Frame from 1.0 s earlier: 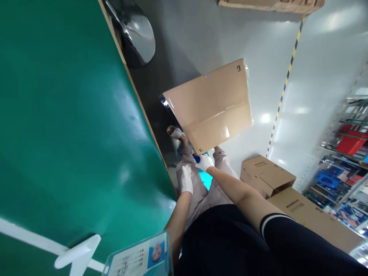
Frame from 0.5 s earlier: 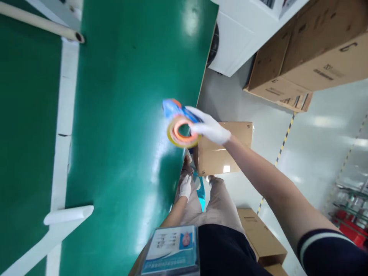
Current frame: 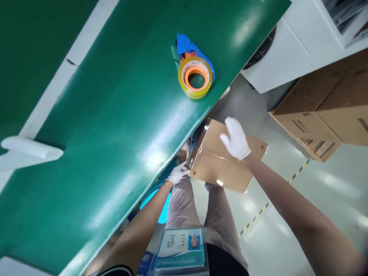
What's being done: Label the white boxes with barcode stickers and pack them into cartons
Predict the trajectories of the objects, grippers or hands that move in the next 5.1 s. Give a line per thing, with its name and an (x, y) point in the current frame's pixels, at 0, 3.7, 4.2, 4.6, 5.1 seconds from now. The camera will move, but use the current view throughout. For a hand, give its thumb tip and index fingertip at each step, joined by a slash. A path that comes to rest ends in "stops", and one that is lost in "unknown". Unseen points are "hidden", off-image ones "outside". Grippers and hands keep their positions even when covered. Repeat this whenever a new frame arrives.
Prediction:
taped brown cardboard carton: hidden (235, 156) (242, 161) (274, 177) (268, 183)
right hand: (221, 132)/(225, 118) (190, 198)/(188, 190) unknown

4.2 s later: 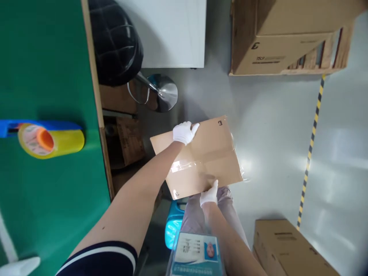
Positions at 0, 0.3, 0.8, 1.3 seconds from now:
taped brown cardboard carton: (198, 158) (203, 159) (213, 161) (223, 159)
left hand: (198, 125)/(190, 126) (210, 131)/(204, 126) (225, 151)/(232, 146) (241, 187)/(242, 182)

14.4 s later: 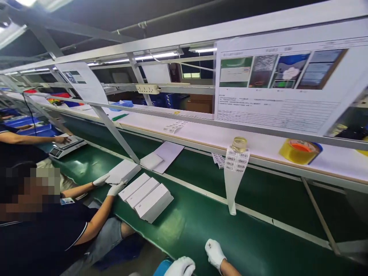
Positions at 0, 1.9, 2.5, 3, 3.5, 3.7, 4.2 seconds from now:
long strip of barcode stickers: (219, 160) (205, 207) (205, 211) (183, 175) (195, 144) (189, 141) (190, 142)
left hand: (194, 259)/(194, 254) (196, 177)/(201, 180) (216, 192)/(218, 189) (188, 132)/(194, 127) (209, 96)/(209, 96) (201, 110)/(201, 108) (165, 168)/(171, 162)

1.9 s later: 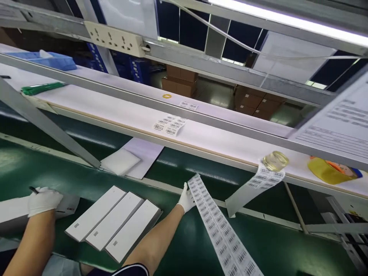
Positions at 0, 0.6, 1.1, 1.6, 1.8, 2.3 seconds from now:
long strip of barcode stickers: (219, 228) (222, 236) (222, 223) (213, 155) (208, 153) (202, 149)
left hand: (196, 185)/(200, 187) (227, 206)/(226, 200) (219, 146)/(220, 134) (230, 84)/(226, 84) (220, 104)/(216, 99) (176, 202)/(178, 184)

